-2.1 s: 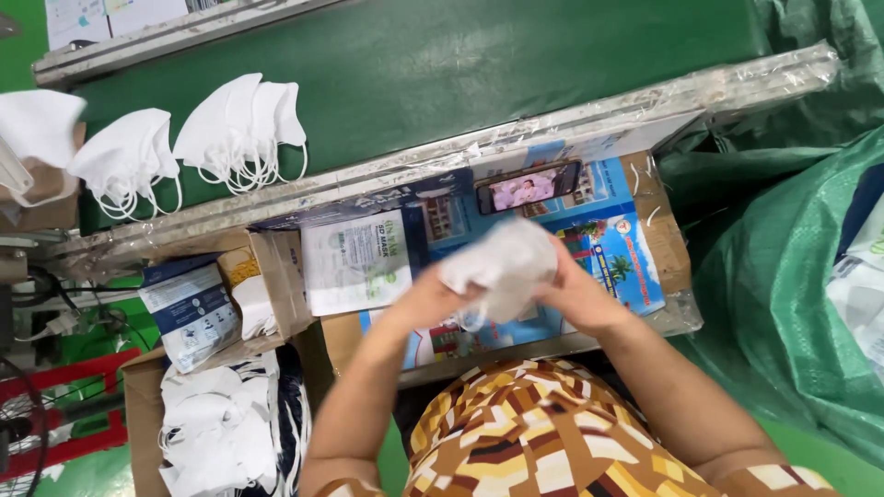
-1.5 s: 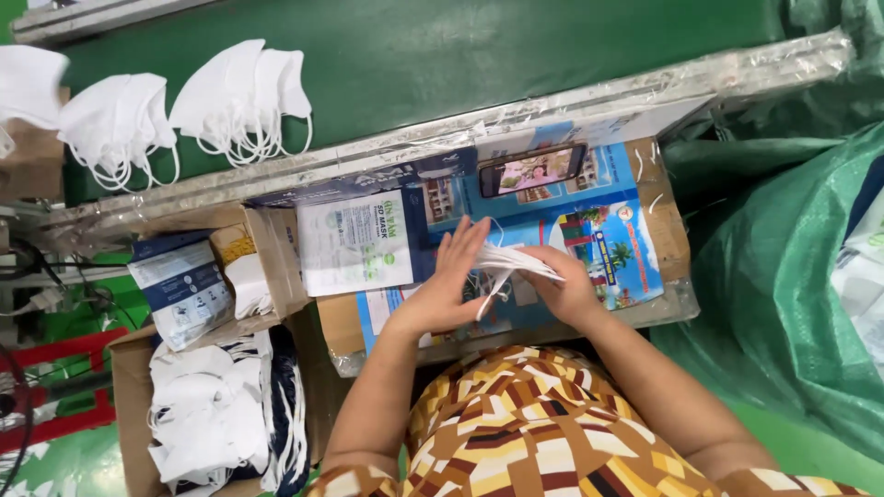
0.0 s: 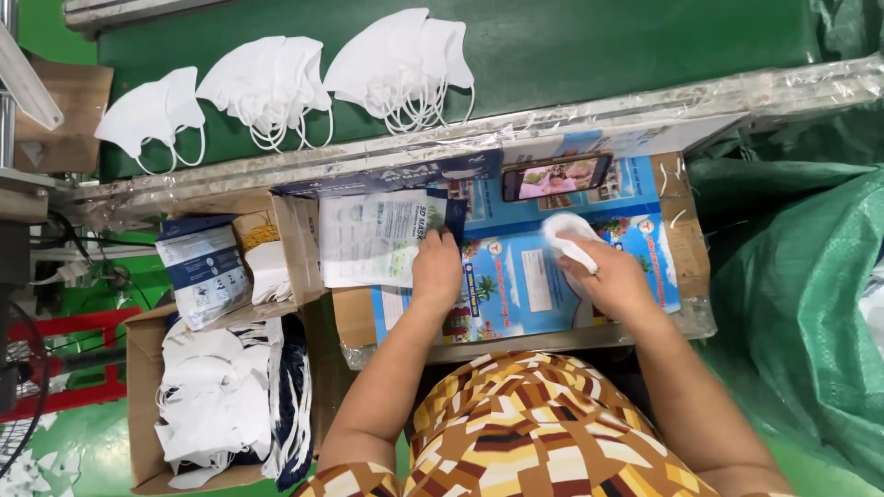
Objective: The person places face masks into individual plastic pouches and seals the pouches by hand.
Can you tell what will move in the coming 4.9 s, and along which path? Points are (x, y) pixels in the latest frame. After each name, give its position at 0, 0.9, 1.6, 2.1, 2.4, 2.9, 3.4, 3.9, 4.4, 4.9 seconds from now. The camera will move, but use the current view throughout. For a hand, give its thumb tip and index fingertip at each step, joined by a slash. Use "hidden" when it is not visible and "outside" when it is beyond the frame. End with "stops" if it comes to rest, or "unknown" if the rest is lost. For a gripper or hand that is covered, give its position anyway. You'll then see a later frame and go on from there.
stack of white masks: (569, 239) (531, 254) (487, 288) (515, 258) (516, 281) hidden hidden hidden hidden hidden
white and navy plastic pouch: (391, 239) (387, 236) (396, 231) (428, 249) (493, 311) (513, 298) (522, 307) (504, 289) (518, 303) (516, 295)
left hand: (448, 251)/(444, 231) (448, 230)/(439, 217) (448, 233)/(442, 234) (496, 269)/(488, 268) (488, 272)/(482, 265) (503, 265)/(495, 260) (513, 289)/(512, 280) (479, 259)/(476, 252) (509, 283)/(509, 275) (506, 264)/(506, 260)
right hand: (561, 262)/(563, 237) (554, 280)/(536, 251) (502, 294)/(503, 260) (504, 282)/(500, 278) (512, 311)/(507, 291) (532, 311)/(527, 297) (532, 294)/(517, 275) (546, 293)/(543, 287) (538, 292)/(531, 287) (547, 295)/(551, 294)

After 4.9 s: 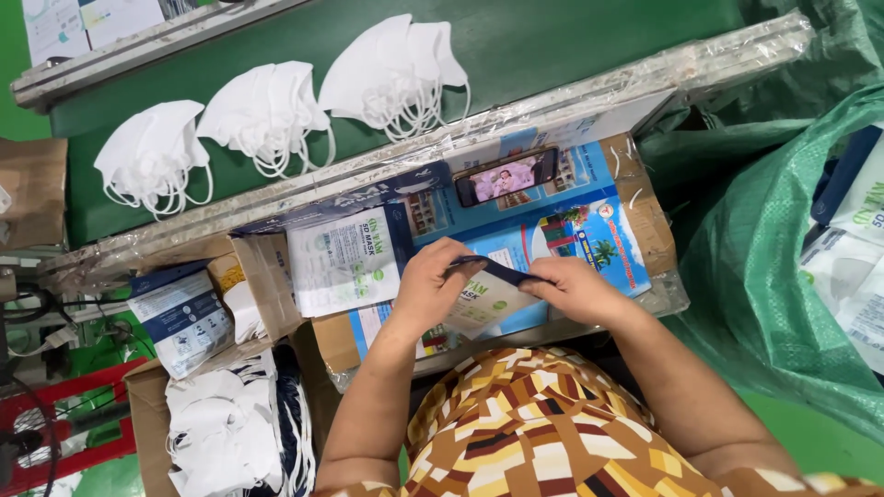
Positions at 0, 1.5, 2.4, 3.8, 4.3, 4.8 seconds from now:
stack of white masks: (392, 72) (475, 271) (490, 263) (470, 239) (473, 246) (469, 296)
white and navy plastic pouch: (348, 260) (348, 260) (348, 260) (397, 234) (411, 237) (412, 236)
left hand: (476, 266)/(475, 261) (465, 297)/(443, 226) (462, 265)/(463, 221) (437, 247)/(433, 252) (443, 251)/(436, 242) (460, 249)/(451, 253)
right hand: (525, 289)/(530, 287) (493, 298)/(500, 229) (507, 271)/(491, 252) (471, 238)/(474, 244) (462, 246)/(459, 261) (480, 313)/(470, 289)

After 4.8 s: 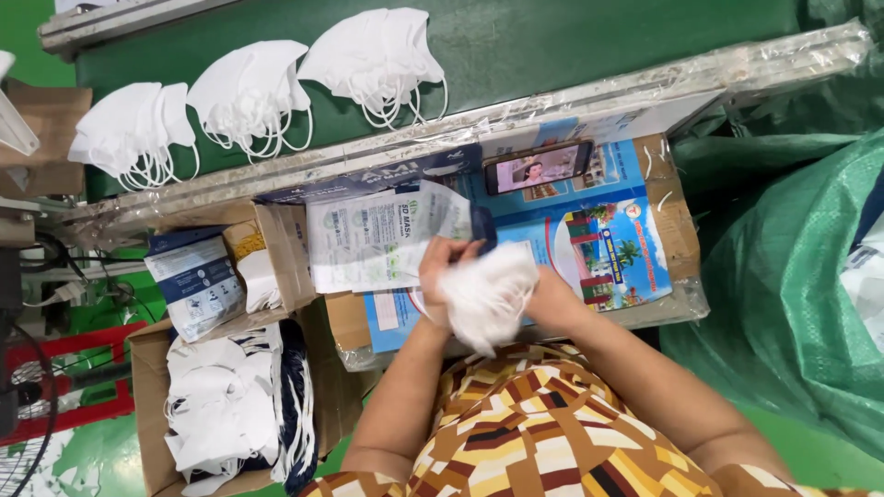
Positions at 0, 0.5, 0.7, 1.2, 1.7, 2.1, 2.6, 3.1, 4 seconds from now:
stack of white masks: (489, 293) (520, 258) (511, 280) hidden hidden hidden hidden hidden hidden
stack of white masks: (373, 61) (373, 61) (373, 61) (373, 61) (373, 61) (373, 61) (373, 61) (516, 8) (500, 256)
white and navy plastic pouch: (435, 228) (460, 237) (479, 279) (490, 297) (506, 290) (495, 299) (680, 144) hidden hidden
left hand: (479, 246)/(470, 248) (497, 267)/(487, 267) (486, 258)/(476, 236) (508, 283)/(509, 281) (500, 269)/(498, 261) (486, 281)/(490, 270) (454, 171)/(438, 133) (525, 43)/(523, 7) (485, 273)/(480, 220)
right hand: (495, 311)/(487, 286) (511, 276)/(507, 265) (503, 301)/(493, 289) (515, 317)/(513, 312) (512, 277)/(505, 270) (520, 288)/(510, 277) (660, 237)/(639, 243) (598, 264)/(587, 247) (525, 263)/(550, 199)

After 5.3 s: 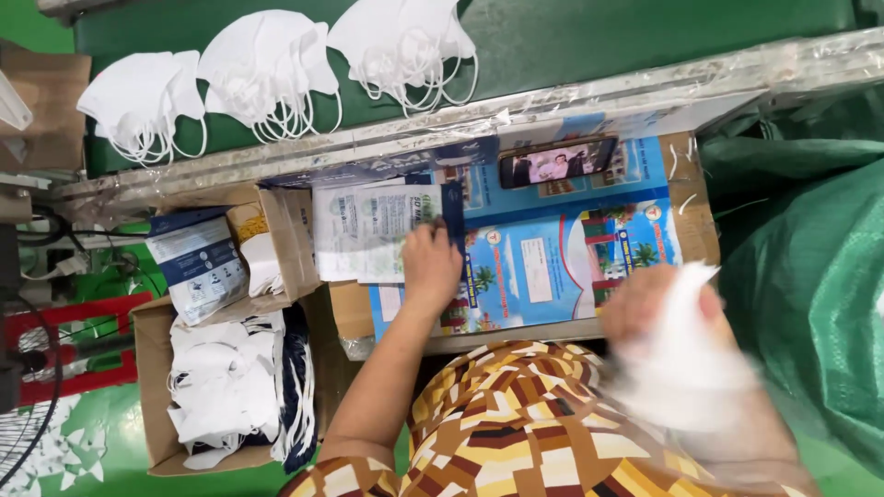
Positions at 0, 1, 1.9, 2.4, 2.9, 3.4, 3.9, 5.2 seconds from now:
stack of white masks: (680, 352) (537, 250) (502, 253) (514, 240) (610, 227) (528, 272) hidden hidden
white and navy plastic pouch: (391, 231) (386, 235) (450, 226) (468, 246) (536, 237) (508, 303) (506, 305) (514, 275)
white and navy plastic pouch: hidden hidden hidden hidden (420, 223) (386, 243) stops
left hand: (452, 248)/(440, 226) (453, 235)/(441, 225) (479, 256)/(470, 247) (481, 248)/(480, 252) (399, 236)/(364, 203) (478, 250)/(474, 248) (518, 279)/(513, 274) (483, 248)/(474, 225)
right hand: (586, 288)/(571, 281) (556, 270)/(532, 244) (498, 252)/(499, 238) (508, 266)/(499, 257) (580, 256)/(570, 239) (531, 303)/(516, 284) (519, 312)/(521, 301) (563, 284)/(560, 287)

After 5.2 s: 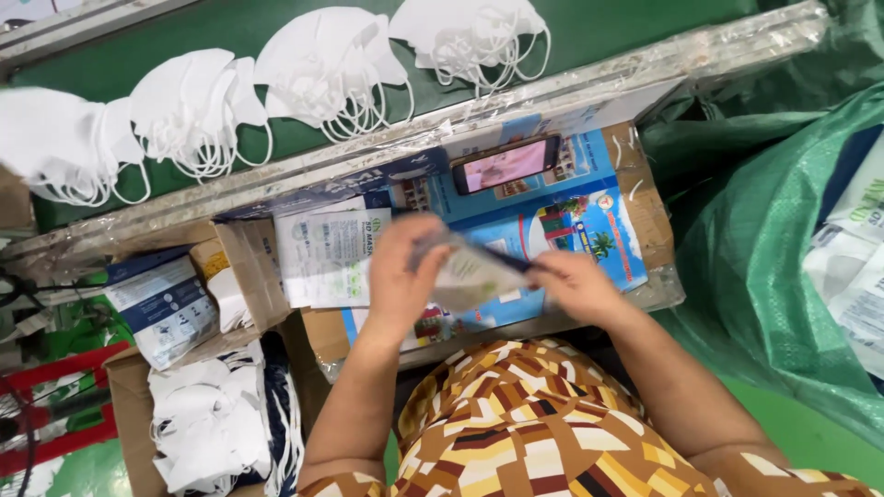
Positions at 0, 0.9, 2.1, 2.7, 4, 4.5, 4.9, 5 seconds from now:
stack of white masks: (468, 32) (521, 107) (500, 270) (522, 290) (502, 266) (448, 292) (505, 246) (509, 248)
white and navy plastic pouch: (341, 257) (341, 257) (341, 257) (353, 252) (350, 255) (414, 236) (447, 239) (438, 256)
left hand: (449, 249)/(438, 228) (490, 157)/(489, 133) (477, 285)/(485, 241) (417, 259)/(404, 225) (423, 250)/(417, 252) (456, 282)/(448, 268) (474, 279)/(469, 269) (481, 280)/(477, 271)
right hand: (535, 277)/(533, 281) (582, 243)/(589, 207) (500, 292)/(499, 253) (539, 309)/(516, 287) (539, 285)/(517, 258) (466, 290)/(465, 271) (496, 252)/(505, 243) (496, 247)/(505, 241)

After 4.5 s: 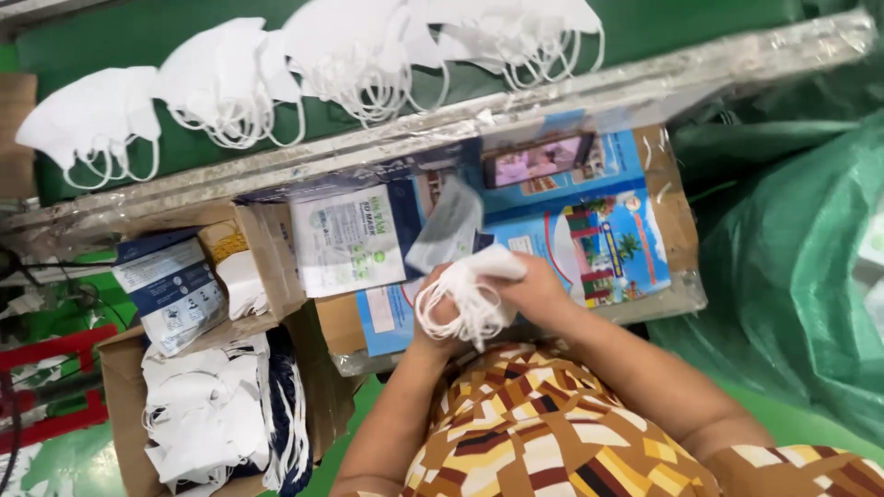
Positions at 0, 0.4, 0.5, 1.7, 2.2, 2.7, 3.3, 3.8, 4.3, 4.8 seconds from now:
stack of white masks: (470, 290) (522, 245) (525, 247) hidden hidden hidden hidden hidden hidden hidden
stack of white masks: (518, 30) (518, 30) (518, 30) (518, 30) (518, 30) (509, 39) (532, 276) (556, 309) (501, 271) (495, 266)
single white mask: hidden hidden hidden hidden hidden (544, 13) (544, 13) (576, 44) hidden hidden
white and navy plastic pouch: (446, 231) (479, 234) (469, 251) (522, 303) outside hidden hidden hidden hidden hidden
left hand: (471, 281)/(464, 265) (490, 277)/(486, 267) (498, 279)/(494, 269) (500, 282)/(495, 275) (497, 82)/(453, 28) (478, 52)/(473, 30) (489, 119)/(486, 77) (542, 60)/(541, 51) (485, 316)/(465, 221) (472, 274)/(468, 210)
right hand: (482, 289)/(480, 270) (513, 251)/(521, 242) (513, 246)/(522, 240) (511, 286)/(502, 278) (699, 250)/(699, 220) (598, 250)/(596, 227) (546, 289)/(545, 263) (571, 317)/(567, 308) (511, 289)/(524, 240) (511, 284)/(501, 248)

